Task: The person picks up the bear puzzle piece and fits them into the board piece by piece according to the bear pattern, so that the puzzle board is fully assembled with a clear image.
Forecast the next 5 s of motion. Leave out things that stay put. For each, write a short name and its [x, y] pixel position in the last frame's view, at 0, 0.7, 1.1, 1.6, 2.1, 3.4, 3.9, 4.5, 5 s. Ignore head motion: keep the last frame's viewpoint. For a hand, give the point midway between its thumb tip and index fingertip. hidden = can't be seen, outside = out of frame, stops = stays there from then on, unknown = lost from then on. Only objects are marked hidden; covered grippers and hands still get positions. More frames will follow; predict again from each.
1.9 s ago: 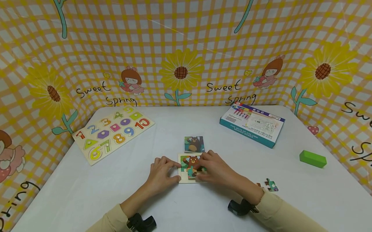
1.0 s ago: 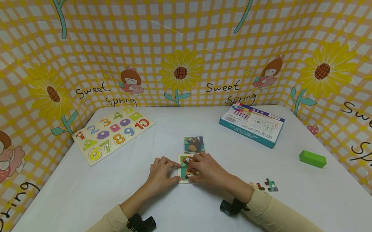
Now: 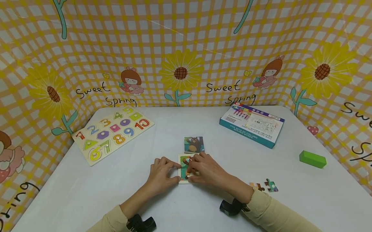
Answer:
right hand: [199, 176] [199, 175] [199, 176] [199, 176] [206, 172] [250, 178] [263, 184] [266, 187] [266, 186]

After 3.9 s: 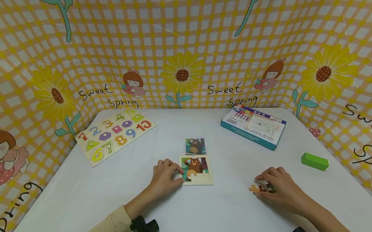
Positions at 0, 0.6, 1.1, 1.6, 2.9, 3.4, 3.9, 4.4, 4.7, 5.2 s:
orange and brown bear belly puzzle piece: [257, 189] [258, 189] [258, 189] [246, 181] [197, 174] stops
left hand: [193, 176] [193, 176] [193, 176] [193, 176] [193, 176] [193, 176] [193, 176] [193, 176] [195, 176] [201, 176]
right hand: [264, 186] [267, 189] [267, 188] [256, 180] [212, 174] [208, 175] stops

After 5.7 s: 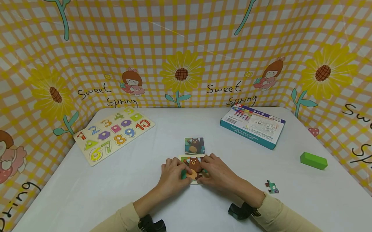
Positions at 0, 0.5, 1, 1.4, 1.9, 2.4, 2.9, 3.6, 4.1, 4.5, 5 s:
teal and purple corner puzzle piece: [272, 187] [272, 187] [272, 187] [272, 187] [272, 187] [272, 187] [272, 187] [272, 187] [271, 186] [265, 183] [239, 178]
right hand: [208, 176] [208, 176] [208, 175] [210, 175] [226, 170] [252, 171] [277, 184] [281, 188] [280, 187] [274, 184] [250, 178]

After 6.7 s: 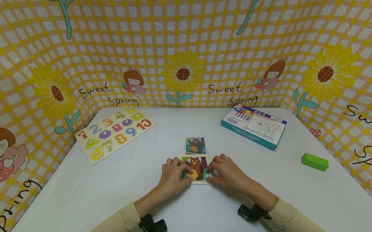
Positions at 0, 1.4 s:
left hand: [201, 175] [211, 176]

